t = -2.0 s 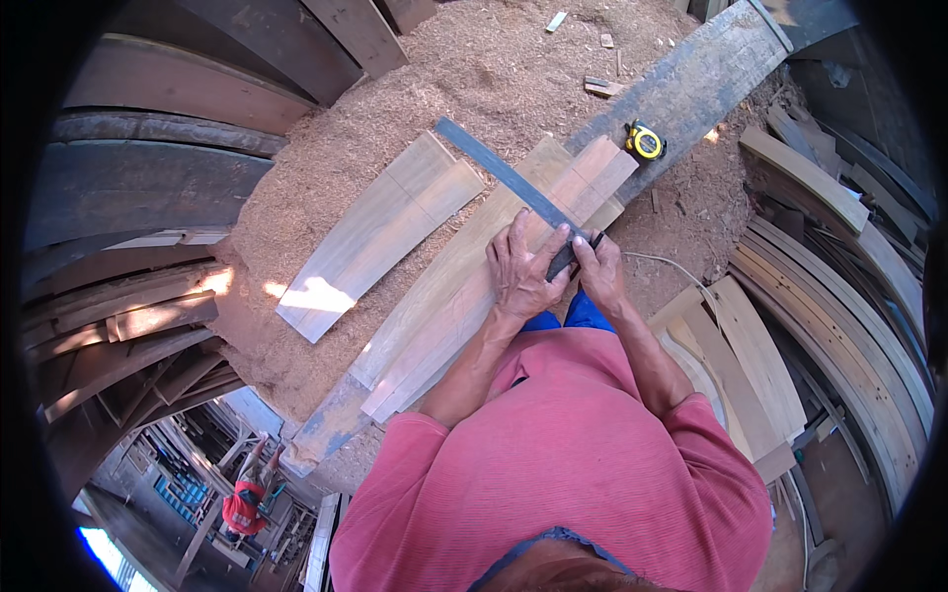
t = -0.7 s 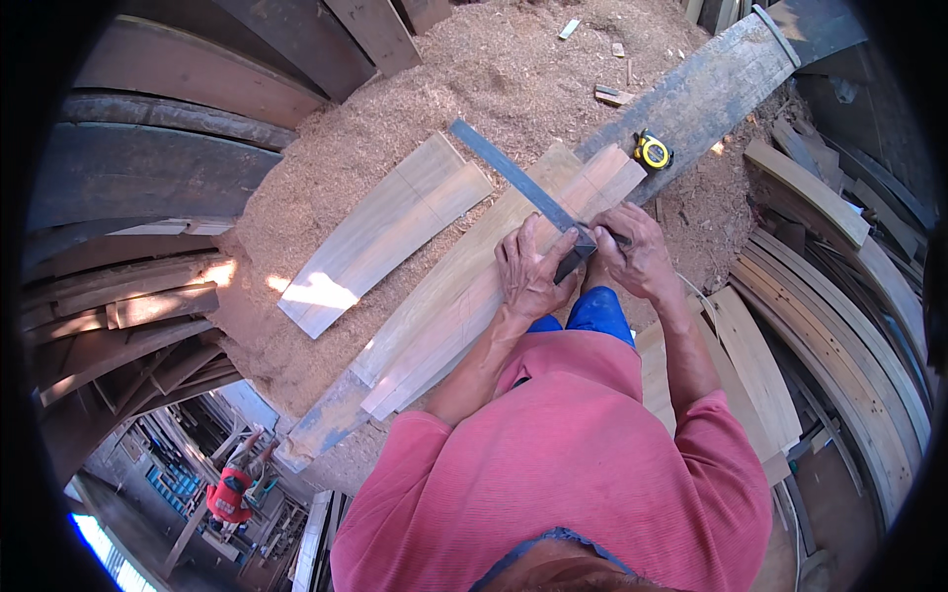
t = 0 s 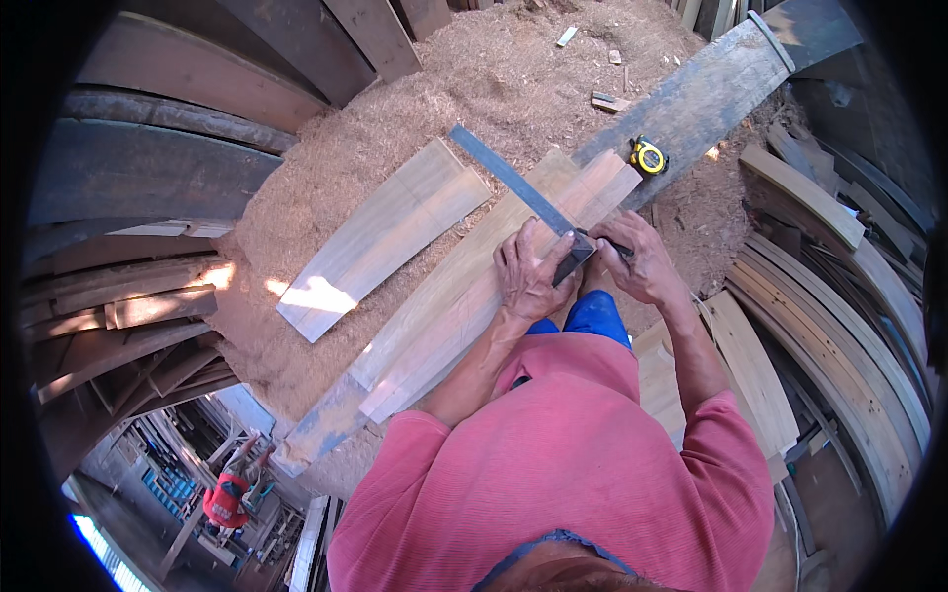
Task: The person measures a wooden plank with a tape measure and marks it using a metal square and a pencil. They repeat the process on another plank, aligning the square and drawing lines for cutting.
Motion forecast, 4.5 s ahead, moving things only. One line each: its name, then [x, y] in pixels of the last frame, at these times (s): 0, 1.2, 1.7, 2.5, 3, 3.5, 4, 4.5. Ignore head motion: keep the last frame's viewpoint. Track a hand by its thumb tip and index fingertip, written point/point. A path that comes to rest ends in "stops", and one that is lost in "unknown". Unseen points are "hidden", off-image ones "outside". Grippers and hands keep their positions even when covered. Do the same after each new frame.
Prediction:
metal try square with black handle: [530, 197] [714, 118] stops
yellow and black tape measure: [647, 158] [647, 158] [678, 166] [489, 363] [445, 373] [477, 315] [472, 322] [469, 325]
dark pencil: [610, 244] hidden [681, 211] hidden hidden hidden hidden hidden
left hand: [566, 276]/[573, 236] [556, 268]/[522, 220] [561, 253]/[528, 208] [504, 323]/[501, 316] [411, 386]/[411, 390] [376, 381]/[368, 380] stops
right hand: [598, 244]/[594, 233] [687, 160]/[695, 142] [659, 165]/[665, 152] [504, 343]/[506, 310] [492, 289]/[497, 263] [523, 232]/[532, 204] stops

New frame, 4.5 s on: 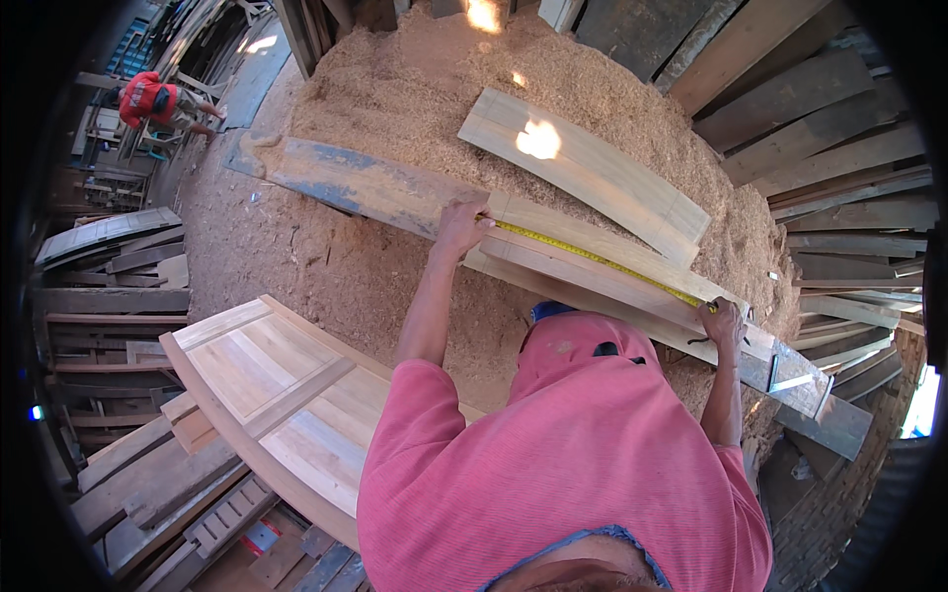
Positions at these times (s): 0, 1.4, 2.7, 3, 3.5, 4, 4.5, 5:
yellow and black tape measure: [711, 308] [711, 308] [741, 345] [737, 347] [737, 347] [741, 332] [685, 317] [714, 361]
dark pencil: hidden hidden [769, 377] [769, 378] [768, 379] [760, 369] [723, 332] hidden
pinkish wooden plank with dark knots: [610, 289] [610, 289] [610, 289] [610, 289] [610, 289] [610, 289] [610, 289] [632, 292]
plain pinkish wooden plank: [615, 275] [615, 275] [615, 275] [615, 275] [615, 275] [615, 275] [615, 275] [636, 278]
left hand: [491, 224]/[487, 218] [484, 228]/[478, 219] [429, 220]/[426, 212] [426, 220]/[422, 212] [424, 221]/[422, 215] [447, 219]/[442, 209] [584, 280]/[584, 270] [630, 305]/[643, 259]
right hand: [701, 308]/[713, 306] [698, 308]/[709, 308] [743, 338]/[758, 334] [743, 339]/[757, 335] [742, 340]/[755, 334] [734, 329]/[745, 325] [668, 314]/[682, 311] [706, 352]/[715, 356]

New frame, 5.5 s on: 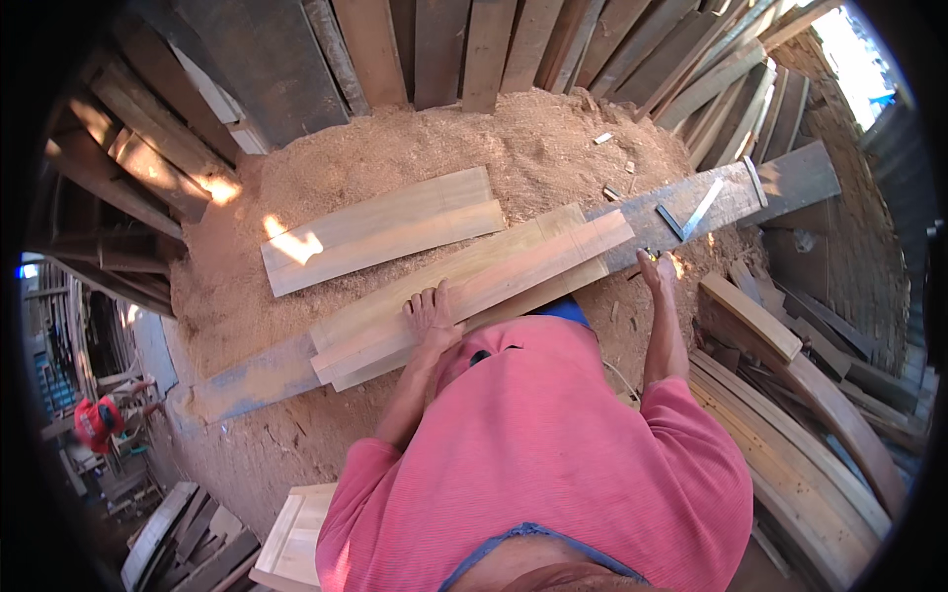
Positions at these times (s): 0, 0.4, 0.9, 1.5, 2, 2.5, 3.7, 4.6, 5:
yellow and black tape measure: [647, 258] [652, 222] [636, 233] stops
plain pinkish wooden plank: [471, 283] [472, 291] [471, 292] [470, 292] [470, 292] [461, 265] [464, 280] stops
right hand: [637, 251]/[658, 258] [637, 221]/[662, 226] [628, 211]/[645, 206] [591, 206]/[599, 207] [592, 207]/[598, 206] [611, 179]/[621, 174] [599, 268]/[598, 276] [607, 235]/[615, 236] [614, 236]/[626, 232]

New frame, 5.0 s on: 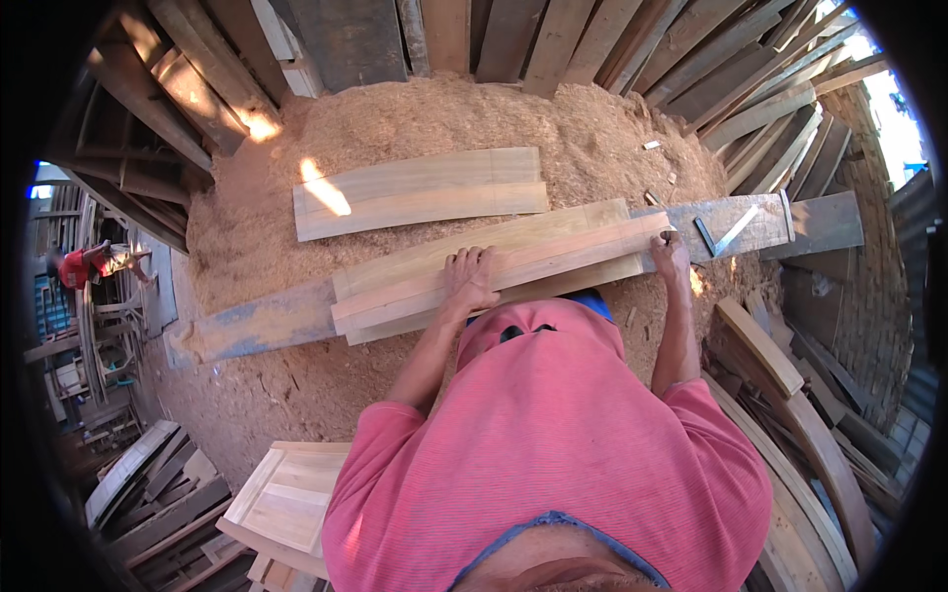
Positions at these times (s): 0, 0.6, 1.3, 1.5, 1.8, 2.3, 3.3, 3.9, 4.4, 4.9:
dark pencil: hidden hidden hidden hidden hidden hidden [637, 317] [630, 287] [625, 286] [618, 282]
pinkish wooden plank with dark knots: [504, 275] [504, 275] [504, 275] [504, 275] [504, 275] [503, 274] [499, 266] [506, 271] [509, 269] [510, 256]
plain pinkish wooden plank: [499, 260] [499, 260] [499, 260] [499, 260] [499, 260] [499, 259] [514, 293] [542, 285] stops
left hand: [492, 295]/[490, 248] [491, 296]/[489, 249] [491, 295]/[490, 248] [492, 296]/[490, 249] [492, 295]/[490, 248] [492, 295]/[488, 256] [494, 303]/[497, 268] [503, 300]/[508, 251] [496, 297]/[509, 243] [493, 293]/[505, 240]
right hand: [653, 237]/[664, 237] [656, 238]/[675, 234] [654, 235]/[669, 233] [656, 235]/[672, 232] [657, 234]/[671, 232] [633, 226]/[641, 240] [631, 276]/[629, 287] [618, 282]/[613, 292] [612, 286]/[607, 297] [606, 279]/[600, 284]

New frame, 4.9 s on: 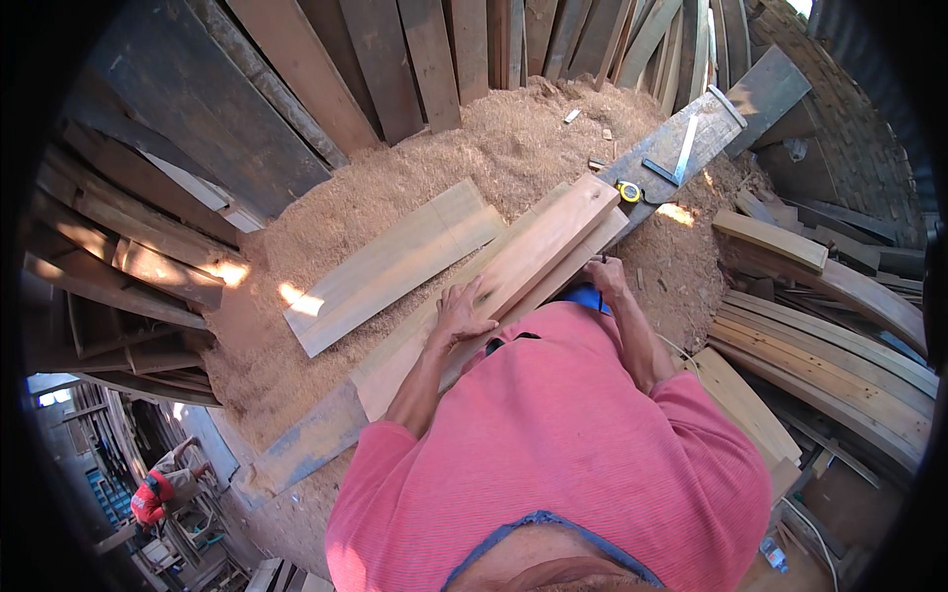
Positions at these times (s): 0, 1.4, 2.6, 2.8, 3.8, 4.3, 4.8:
metal try square with black handle: [683, 157] [683, 157] [699, 178] [700, 171] [600, 207] [657, 185] [647, 176]
pinkish wooden plank with dark knots: [492, 287] [504, 283] [500, 286] [505, 272] [514, 258] [515, 277] [494, 262]
left hand: [493, 327]/[480, 275] [527, 301]/[508, 254] [525, 305]/[506, 258] [522, 299]/[506, 252] [555, 276]/[538, 218] [541, 294]/[548, 232] [561, 250]/[538, 223]
right hand: [589, 262]/[586, 269] [656, 198]/[670, 195] [684, 194]/[681, 201] [681, 206]/[679, 209] [613, 251]/[613, 254] [686, 226]/[679, 228] [697, 171]/[691, 178]

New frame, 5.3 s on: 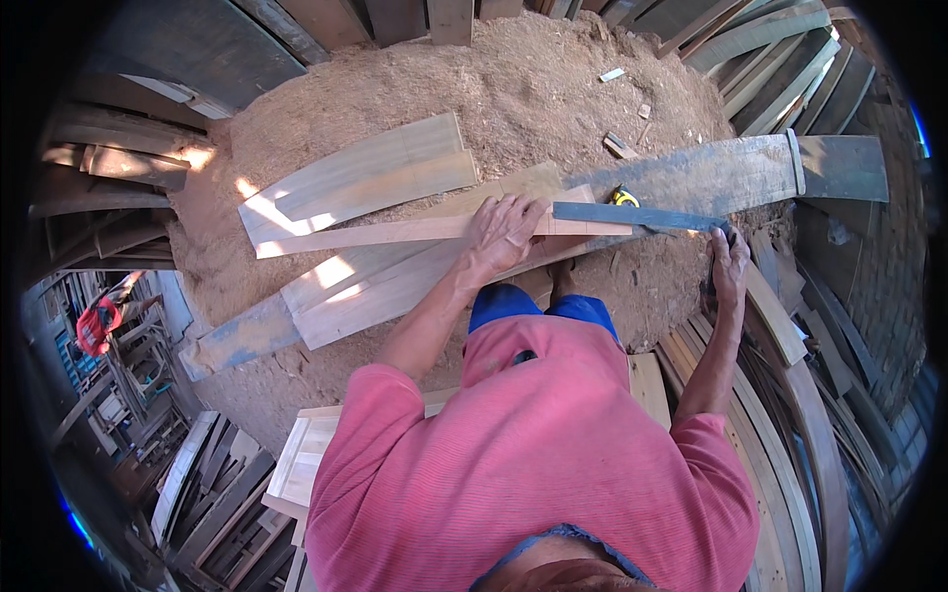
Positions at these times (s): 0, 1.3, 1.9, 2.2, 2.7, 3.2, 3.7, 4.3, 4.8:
metal try square with black handle: [661, 219] [661, 227] [661, 229] [661, 226] [659, 229] [664, 218] [669, 206] [612, 241] [537, 203]
pinkish wooden plank with dark knots: [444, 228] [450, 231] [450, 232] [450, 232] [451, 232] [452, 234] [457, 265] [454, 237] [477, 232]
left hand: [526, 238]/[545, 202] [526, 239]/[554, 212] [524, 242]/[554, 215] [526, 241]/[554, 216] [525, 242]/[553, 217] [527, 239]/[546, 215] [539, 283]/[563, 244] [530, 245]/[542, 187] [534, 263]/[549, 211]
right hand: [717, 227]/[712, 239] [714, 236]/[710, 239] [712, 238]/[708, 244] [715, 237]/[709, 241] [712, 239]/[708, 244] [716, 242]/[708, 245] [709, 235]/[698, 238] [630, 281]/[618, 281] [547, 248]/[550, 243]

